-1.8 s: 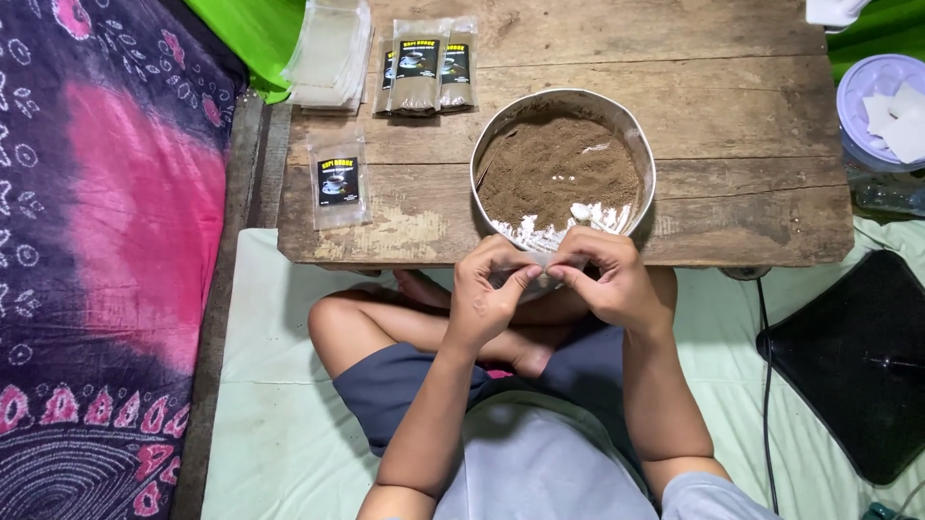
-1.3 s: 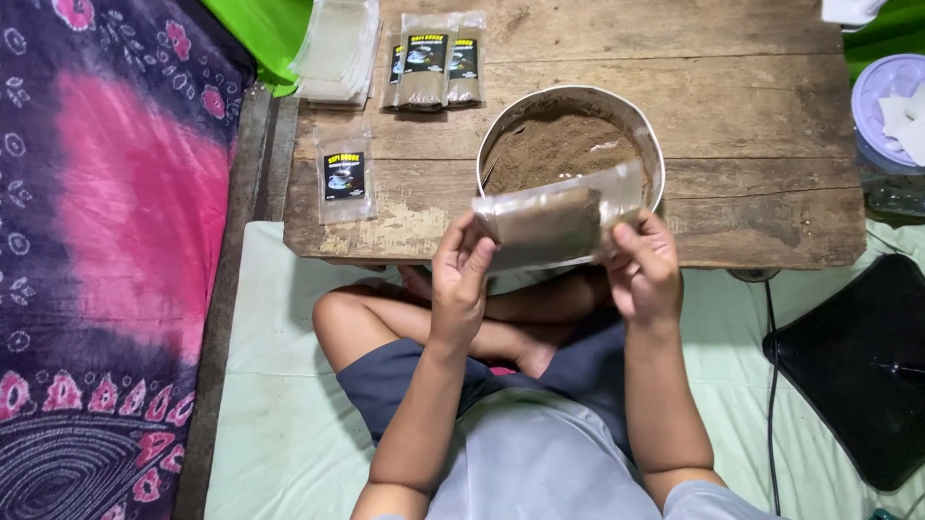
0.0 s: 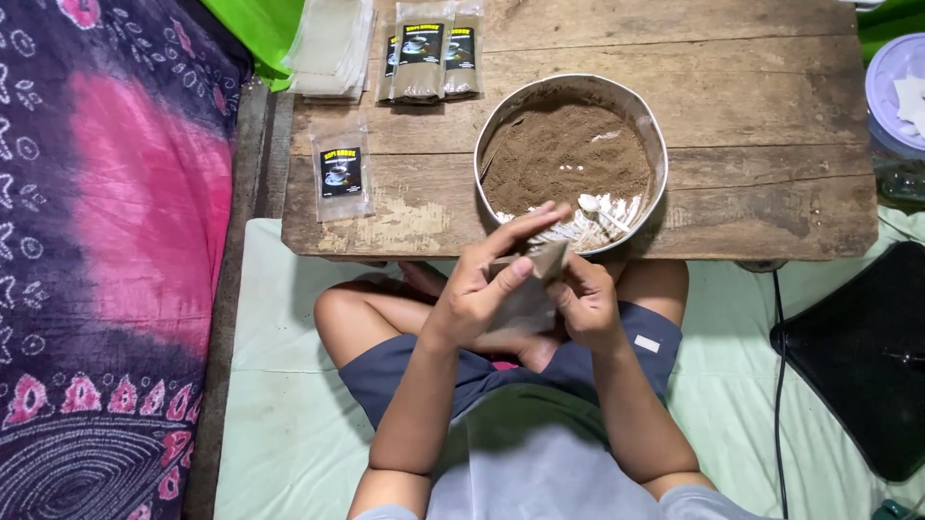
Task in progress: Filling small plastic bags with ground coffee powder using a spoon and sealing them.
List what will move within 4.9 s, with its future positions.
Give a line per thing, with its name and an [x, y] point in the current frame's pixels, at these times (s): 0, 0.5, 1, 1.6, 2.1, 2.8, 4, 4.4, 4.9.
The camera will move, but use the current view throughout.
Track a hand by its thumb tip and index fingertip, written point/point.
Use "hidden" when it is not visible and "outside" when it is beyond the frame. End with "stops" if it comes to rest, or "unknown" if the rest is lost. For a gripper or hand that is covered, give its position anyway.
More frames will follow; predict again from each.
large coffee-filled pouch with black label: [523, 289] [547, 289] [546, 316] [552, 292] [542, 253] [517, 252] [543, 247] [574, 224] [577, 219]
left hand: [538, 262]/[562, 216] [516, 272]/[572, 239] [512, 270]/[568, 262] [558, 270]/[563, 252] [550, 251]/[547, 224] [515, 264]/[538, 200] [515, 253]/[510, 220] [504, 233]/[535, 224] [545, 270]/[545, 234]
right hand: [546, 285]/[532, 275] [599, 294]/[557, 287] [579, 286]/[589, 307] [601, 262]/[590, 278] [605, 255]/[552, 226] [504, 326]/[546, 220] [620, 237]/[604, 208] [644, 211]/[645, 188] [645, 192]/[632, 184]

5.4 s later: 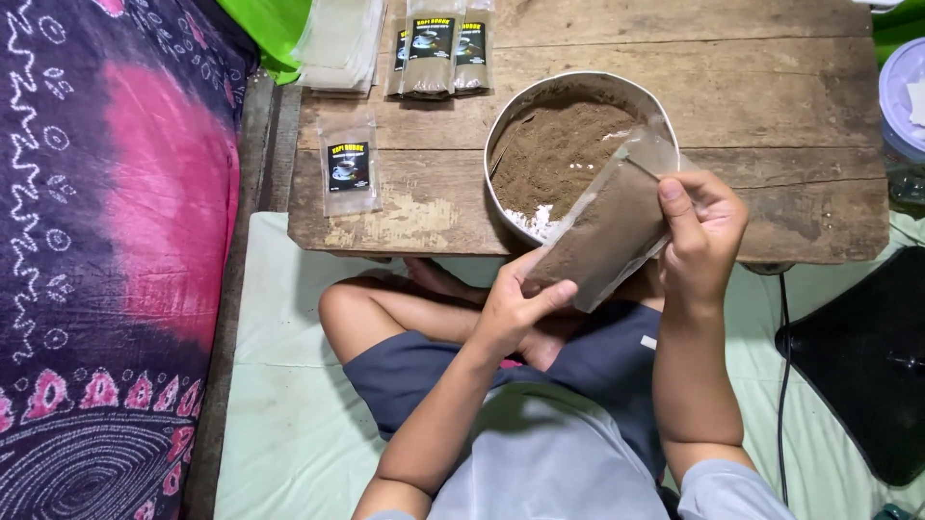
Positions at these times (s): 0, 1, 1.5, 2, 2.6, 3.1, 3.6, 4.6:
large coffee-filled pouch with black label: [604, 220] [582, 215] [589, 230] [563, 208] [565, 218] [550, 245] [549, 224] outside
left hand: [582, 290]/[581, 248] [569, 284]/[576, 239] [591, 304]/[582, 273] [580, 280]/[572, 263] [554, 303]/[549, 291] [552, 243]/[553, 247] [523, 228]/[534, 220] [472, 19]/[476, 2]
right hand: [667, 182]/[661, 181] [609, 258]/[651, 132] [608, 217]/[610, 192] [613, 216]/[609, 186] [585, 297]/[599, 302] [583, 313]/[599, 316] [559, 254]/[565, 257] [541, 0]/outside

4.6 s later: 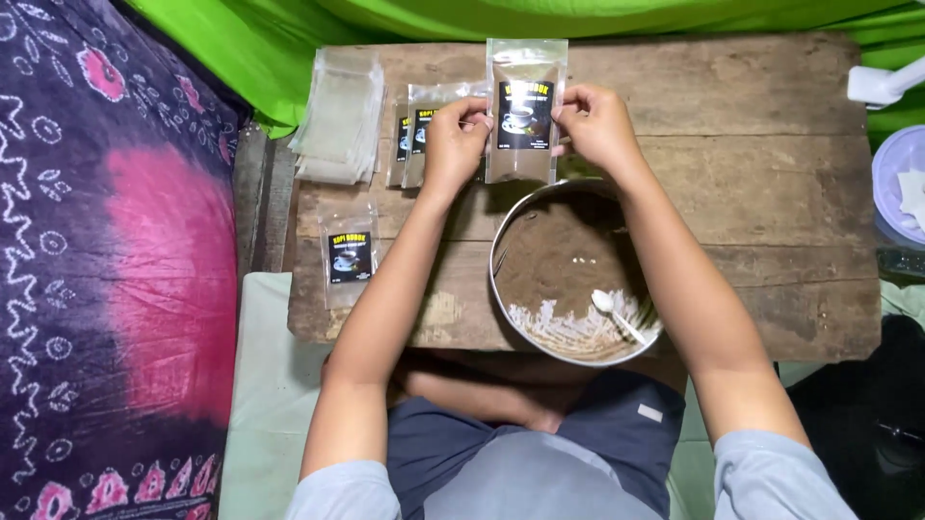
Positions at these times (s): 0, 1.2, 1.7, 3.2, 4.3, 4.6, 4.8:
large coffee-filled pouch with black label: [523, 111] [519, 146] stops
small clear pouch with black label: [350, 257] [350, 257] [350, 257] [350, 257] [380, 312] [453, 338] [496, 334]
left hand: [485, 124]/[489, 107] [493, 179]/[491, 161] [512, 277]/[493, 248] [526, 271]/[507, 241] [371, 323]/[359, 286] [438, 341]/[433, 297] [462, 332]/[443, 293]
right hand: [556, 110]/[550, 107] [604, 154]/[605, 138] [648, 272]/[664, 248] [636, 273]/[663, 250] [434, 277]/[433, 250] [509, 296]/[498, 299] [557, 312]/[547, 312]

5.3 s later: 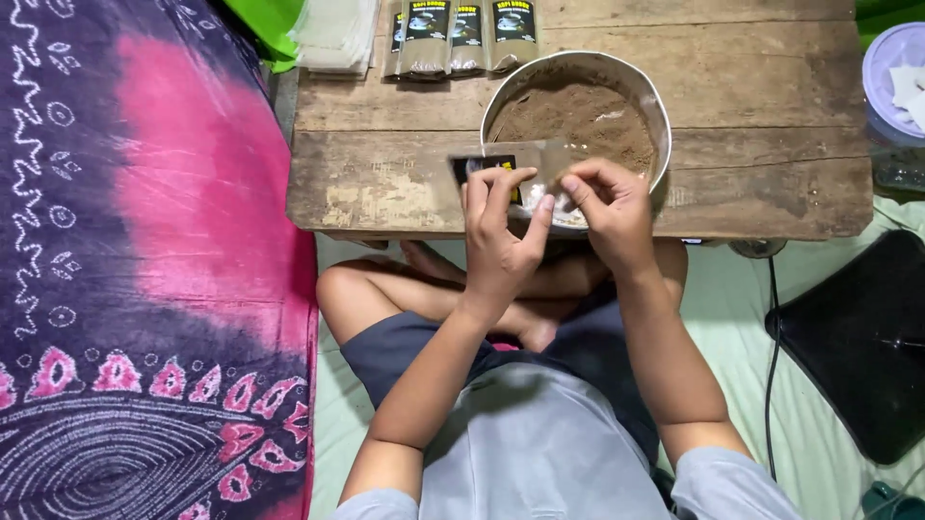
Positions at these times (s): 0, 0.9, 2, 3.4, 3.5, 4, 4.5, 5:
small clear pouch with black label: [509, 170] [515, 191] [487, 210] [505, 217] [508, 219] [498, 216] [485, 225] [490, 224]
small white spoon: [604, 186] [604, 186] [604, 186] [604, 186] [604, 186] [604, 186] [604, 185] [574, 172]
left hand: [552, 198]/[538, 171] [529, 218]/[529, 196] [514, 230]/[497, 251] [518, 239]/[512, 173] [534, 231]/[516, 171] [515, 220]/[492, 176] [514, 220]/[474, 187] [522, 223]/[481, 183]
right hand: [564, 177]/[560, 178] [542, 204]/[542, 207] [519, 239]/[538, 253] [522, 240]/[518, 242] [522, 243]/[519, 246] [597, 200]/[594, 203] [613, 200]/[626, 196] [587, 177]/[586, 171]

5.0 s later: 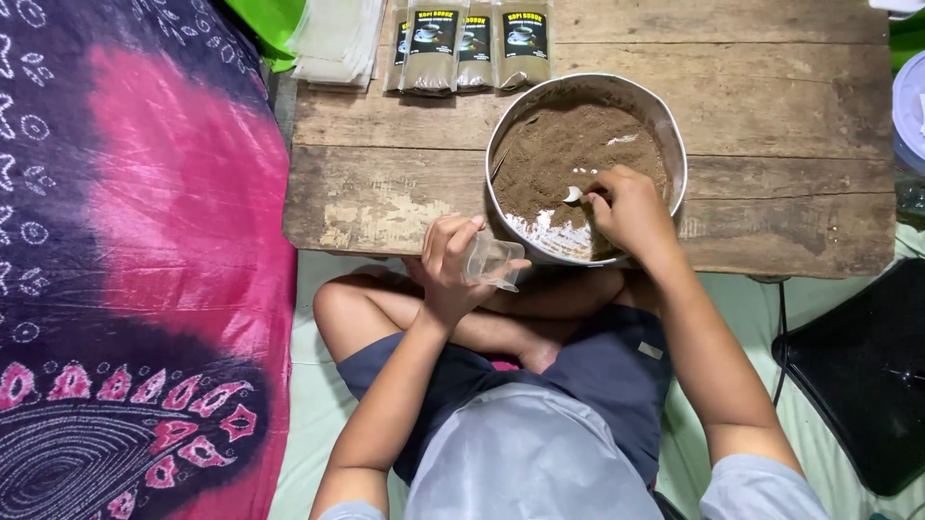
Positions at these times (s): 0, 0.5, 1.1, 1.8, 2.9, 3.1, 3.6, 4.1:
small clear pouch with black label: [491, 260] [474, 270] [526, 147] [536, 148] [540, 149] [546, 144] [550, 145] [557, 135]
small white spoon: [581, 196] [585, 169] [577, 168] [608, 123] [577, 140] [587, 149] [591, 126] [595, 118]
left hand: [525, 257]/[482, 218] [510, 264]/[459, 231] [573, 141]/[510, 89] [588, 151]/[525, 93] [585, 167]/[522, 106] [589, 163]/[527, 104] [583, 149]/[531, 100] [581, 145]/[546, 88]
right hand: [594, 202]/[593, 195] [596, 163]/[594, 148] [587, 161]/[583, 150] [625, 115]/[617, 118] [584, 139]/[578, 135] [583, 154]/[579, 155] [604, 115]/[601, 123] [594, 116]/[590, 120]

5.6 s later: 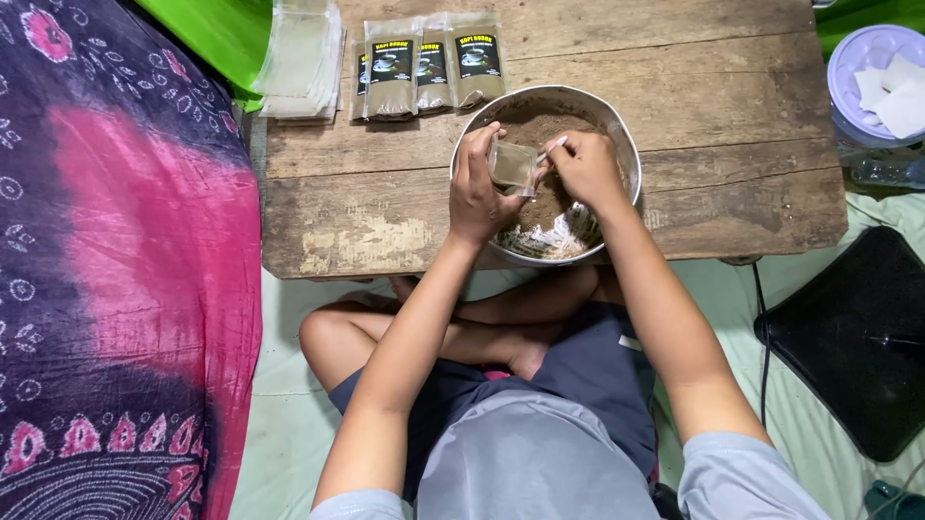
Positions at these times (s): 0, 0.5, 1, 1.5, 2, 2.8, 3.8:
small white spoon: [551, 149] [552, 156] [550, 155] [556, 152] [549, 162] [629, 92] [565, 143]
right hand: [553, 147]/[546, 164] [554, 159]/[550, 159] [549, 158]/[544, 160] [559, 148]/[554, 151] [551, 163]/[549, 163] [663, 69]/[646, 77] [572, 128]/[571, 129]

